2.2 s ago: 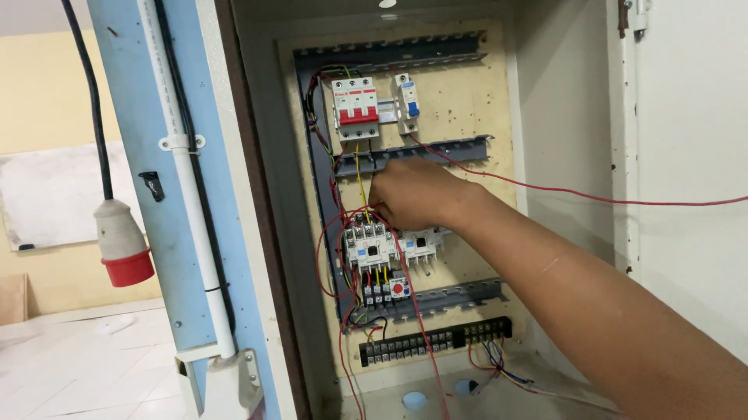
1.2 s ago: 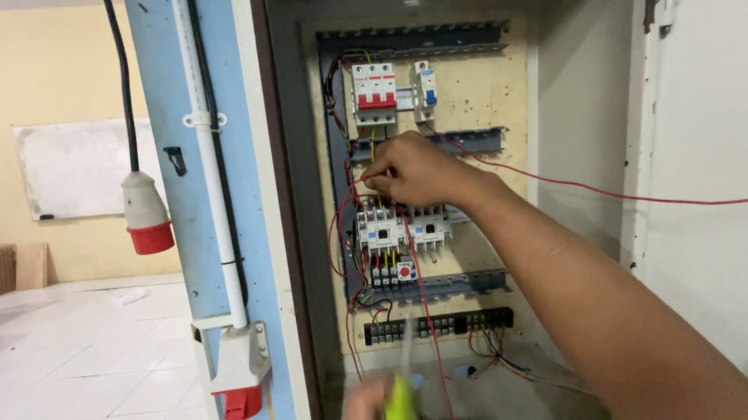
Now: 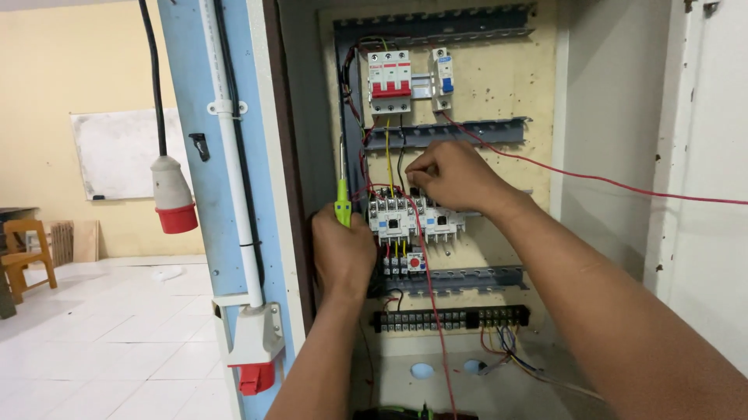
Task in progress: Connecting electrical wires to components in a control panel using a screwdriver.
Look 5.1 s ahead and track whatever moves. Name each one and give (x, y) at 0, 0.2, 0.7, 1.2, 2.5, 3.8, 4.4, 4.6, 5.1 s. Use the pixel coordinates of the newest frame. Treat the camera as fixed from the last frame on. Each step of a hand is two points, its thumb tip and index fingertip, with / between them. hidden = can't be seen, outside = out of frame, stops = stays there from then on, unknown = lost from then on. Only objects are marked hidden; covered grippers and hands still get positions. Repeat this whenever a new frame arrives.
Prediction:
green-handled screwdriver: (342, 201) (352, 195) (353, 180) (369, 179) (383, 145) (388, 169) (388, 169) (387, 168) (373, 172)
short red jumper wire: (383, 187) (386, 186) (383, 181) (399, 172) (405, 184) (409, 196) (410, 195) (411, 191) (401, 182)
left hand: (353, 221)/(352, 219) (363, 216)/(362, 212) (362, 204)/(367, 201) (370, 205)/(369, 203) (381, 171)/(385, 171) (390, 201)/(374, 197) (385, 198)/(371, 190) (383, 193)/(376, 190) (378, 208)/(370, 193)
right hand: (411, 179)/(405, 179) (414, 175)/(405, 172) (399, 180)/(390, 176) (414, 173)/(413, 175) (424, 188)/(421, 192) (436, 215)/(435, 218) (427, 202)/(433, 209) (428, 191)/(428, 200) (428, 180)/(411, 189)

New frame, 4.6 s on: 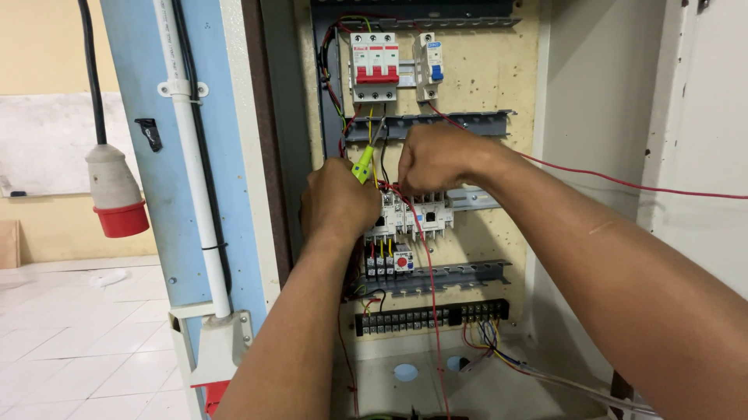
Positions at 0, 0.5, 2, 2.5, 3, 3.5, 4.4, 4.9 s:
green-handled screwdriver: (365, 161) (348, 165) hidden hidden hidden hidden hidden hidden
short red jumper wire: (389, 186) (379, 176) (374, 180) stops
left hand: (361, 188)/(352, 185) (355, 204)/(345, 188) (430, 248)/(408, 237) (437, 299)/(412, 254) (431, 226)/(422, 237) (428, 251)/(408, 249) (400, 237)/(406, 242) (420, 256)/(422, 246)
right hand: (407, 185)/(406, 195) (408, 174)/(389, 183) (387, 178)/(380, 179) (384, 184)/(380, 189) (390, 202)/(379, 192) (386, 186)/(382, 189) stops

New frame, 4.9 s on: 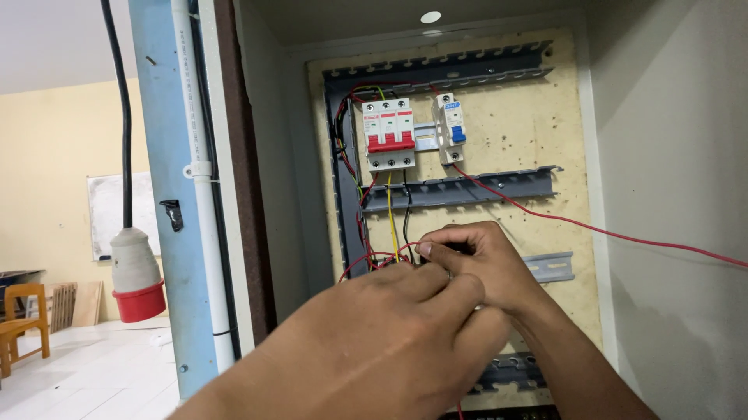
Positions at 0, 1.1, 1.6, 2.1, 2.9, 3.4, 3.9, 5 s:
left hand: (459, 349)/(461, 336) (457, 344)/(476, 318) (393, 311)/(435, 300) (435, 337)/(436, 347) (441, 332)/(449, 326) (480, 380)/(454, 367) (449, 309)/(461, 290) (449, 311)/(449, 322)

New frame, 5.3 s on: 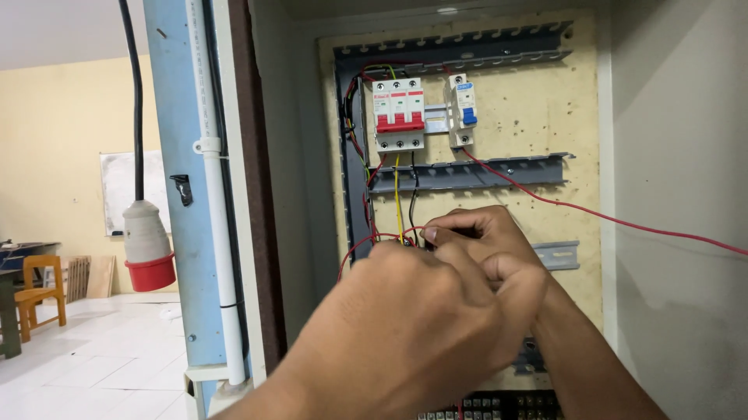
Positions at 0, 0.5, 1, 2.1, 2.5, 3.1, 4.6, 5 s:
green-handled screwdriver: hidden (478, 264) hidden (436, 257) (382, 204) (378, 223) (379, 227) (385, 229)
short red jumper wire: (411, 229) (388, 237) hidden hidden (414, 232) (410, 235) (413, 236) (418, 240)
left hand: (466, 275)/(477, 283) (505, 286)/(508, 273) (493, 294)/(499, 258) (445, 262)/(420, 241) (393, 221)/(383, 191) (363, 234)/(356, 221) (372, 231)/(358, 227) (380, 230)/(364, 229)
right hand: (423, 233)/(424, 247) (442, 247)/(411, 237) (430, 238)/(426, 246) (430, 234)/(426, 253) (426, 235)/(418, 234) (422, 236)/(415, 234) (424, 240)/(419, 239) (429, 244)/(429, 253)

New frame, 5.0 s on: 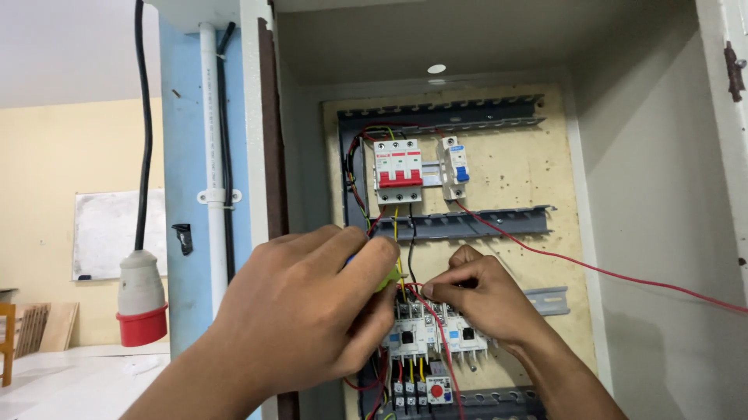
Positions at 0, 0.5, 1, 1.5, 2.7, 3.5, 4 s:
green-handled screwdriver: (388, 278) (381, 269) (389, 308) (445, 345) hidden hidden hidden
left hand: (382, 279)/(368, 278) (368, 271)/(353, 277) (423, 351)/(409, 337) outside/(453, 360) (444, 366)/(467, 375) (462, 366)/(473, 363) (422, 369)/outside

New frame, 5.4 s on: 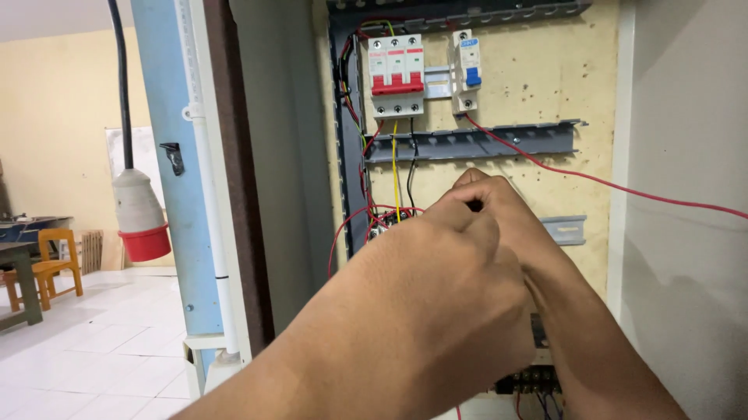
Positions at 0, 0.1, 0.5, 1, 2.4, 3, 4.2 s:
left hand: (462, 306)/(436, 332) (466, 302)/(457, 335) (483, 295)/(444, 320) (488, 307)/(464, 332) (437, 296)/(426, 311) (423, 301)/(405, 301) (303, 252)/(292, 222)
right hand: (452, 224)/(448, 231) (450, 222)/(427, 223) (459, 219)/(474, 210) (444, 229)/(418, 230) (421, 222)/(414, 215) (428, 199)/(423, 212) (441, 192)/(450, 181)

